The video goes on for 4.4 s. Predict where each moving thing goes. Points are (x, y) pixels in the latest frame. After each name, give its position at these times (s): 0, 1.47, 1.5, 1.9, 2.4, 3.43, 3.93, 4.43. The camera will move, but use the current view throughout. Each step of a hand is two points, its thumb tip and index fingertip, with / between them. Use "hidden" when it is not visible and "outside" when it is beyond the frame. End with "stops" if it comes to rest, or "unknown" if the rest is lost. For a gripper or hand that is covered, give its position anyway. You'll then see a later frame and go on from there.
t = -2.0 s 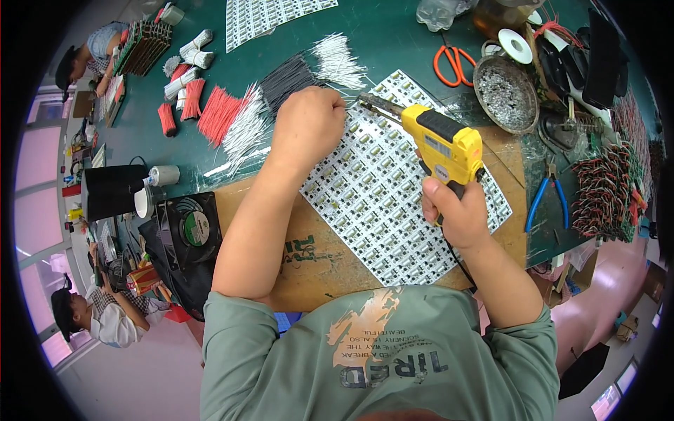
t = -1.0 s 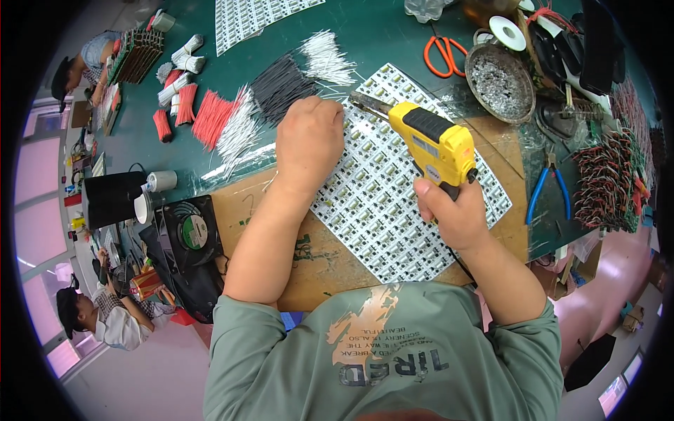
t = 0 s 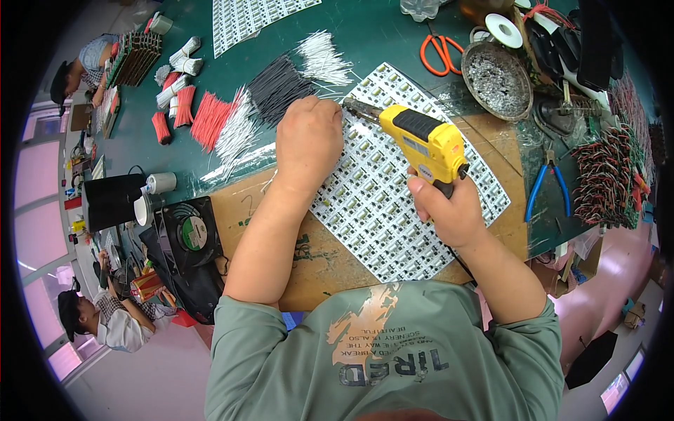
yellow soldering gun: (424, 141) (449, 127) (447, 127) (441, 127) (437, 126) (445, 127) (435, 123) (433, 123)
left hand: (336, 113)/(334, 112) (348, 98)/(350, 95) (349, 98)/(350, 94) (350, 97)/(350, 94) (349, 97)/(349, 94) (345, 93)/(345, 86) stops
right hand: (411, 184)/(409, 173) (429, 169)/(428, 163) (427, 169)/(427, 164) (425, 167)/(420, 151) (420, 170)/(419, 160) (425, 169)/(424, 166) (418, 166)/(418, 157) (418, 165)/(417, 152)

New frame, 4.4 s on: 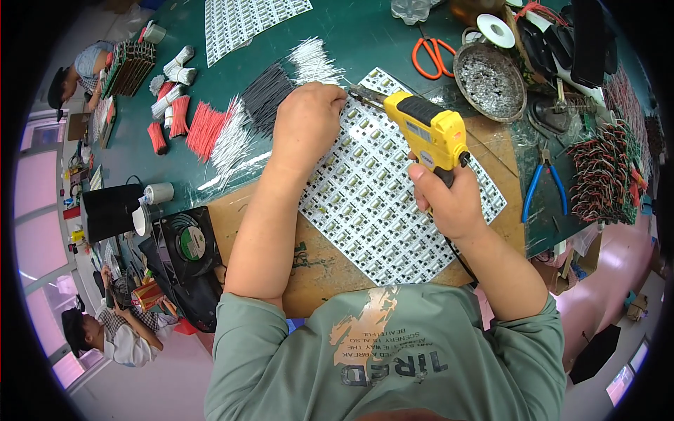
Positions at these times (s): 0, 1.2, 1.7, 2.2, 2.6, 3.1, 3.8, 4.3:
yellow soldering gun: (427, 127) (429, 127) (435, 128) (427, 126) (434, 127) (465, 138) (490, 223) (502, 235)
white circuit board panel: (391, 182) (391, 182) (391, 182) (391, 182) (391, 182) (391, 182) (383, 203) (372, 237)
right hand: (412, 171)/(411, 157) (414, 167)/(413, 163) (416, 168)/(415, 165) (411, 168)/(411, 164) (414, 167)/(412, 164) (439, 179)/(435, 172) (465, 260)/(461, 222) (481, 281)/(463, 225)

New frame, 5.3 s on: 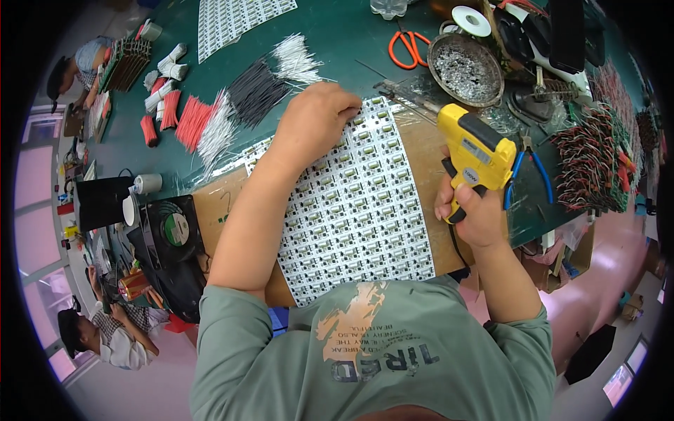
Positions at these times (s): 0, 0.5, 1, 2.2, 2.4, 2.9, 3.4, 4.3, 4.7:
yellow soldering gun: (475, 146) (466, 146) (464, 152) (460, 152) (462, 150) (465, 150) (459, 148) (455, 144) (464, 145)
short white wire: hidden hidden hidden hidden hidden (341, 77) (361, 102) hidden hidden
right hand: (460, 188)/(447, 151) (447, 184)/(438, 153) (444, 192)/(440, 171) (439, 188)/(436, 178) (440, 188)/(436, 178) (443, 185)/(438, 166) (439, 185)/(434, 175) (437, 179)/(433, 172) (446, 180)/(436, 155)

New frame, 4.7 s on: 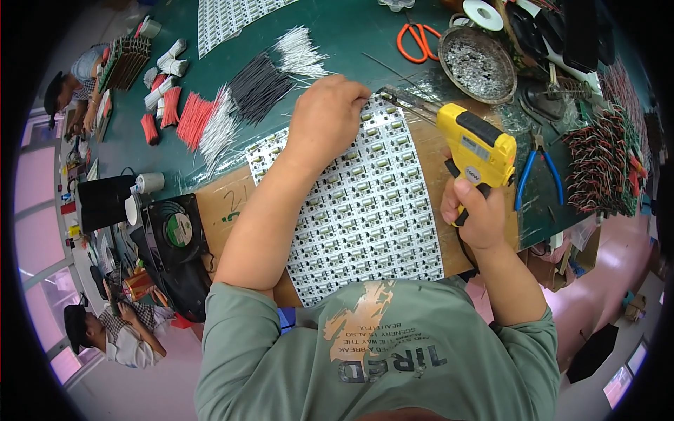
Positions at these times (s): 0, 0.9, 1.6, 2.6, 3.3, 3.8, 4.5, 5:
yellow soldering gun: (476, 144) (513, 148) (546, 163) (491, 169) (490, 165) (485, 164) stops
left hand: (359, 99)/(363, 94) (361, 98)/(364, 94) (358, 96)/(361, 93) (350, 113)/(344, 112) (350, 115)/(349, 112) (319, 87)/(315, 84) (312, 68)/(305, 64) (305, 67)/(304, 67)
right hand: (458, 180)/(447, 154) (484, 180)/(479, 149) (508, 195)/(513, 150) (460, 201)/(462, 170) (459, 197)/(460, 170) (457, 197)/(455, 184) stops

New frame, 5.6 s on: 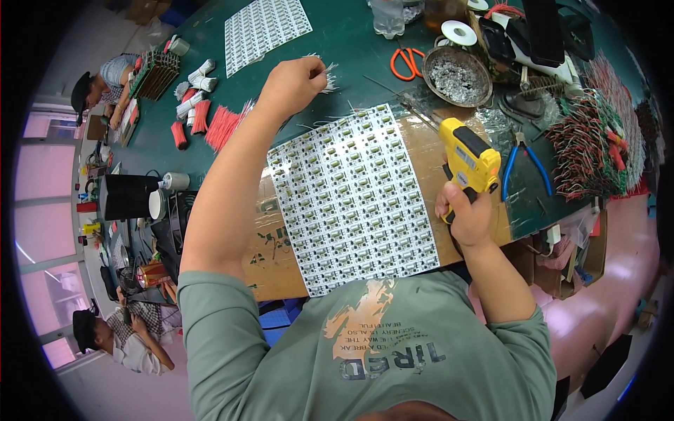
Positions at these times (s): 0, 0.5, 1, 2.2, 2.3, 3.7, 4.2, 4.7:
yellow soldering gun: (469, 156) (468, 154) (467, 153) (470, 151) (471, 151) (393, 159) stops
small bunch of white wires: (329, 69) hidden hidden (305, 95) (304, 97) (364, 188) (363, 192) (362, 207)
left hand: (322, 78)/(318, 76) (305, 95)/(307, 94) (300, 94)/(308, 94) (299, 98)/(293, 96) (297, 99)/(292, 97) (355, 199)/(360, 199) (356, 203)/(361, 205) (354, 214)/(356, 210)
right hand: (446, 184)/(444, 178) (446, 184)/(445, 178) (445, 183)/(442, 179) (446, 181)/(445, 175) (446, 181)/(446, 174) (366, 208)/(374, 196) (373, 203)/(382, 192) (367, 204)/(375, 184)

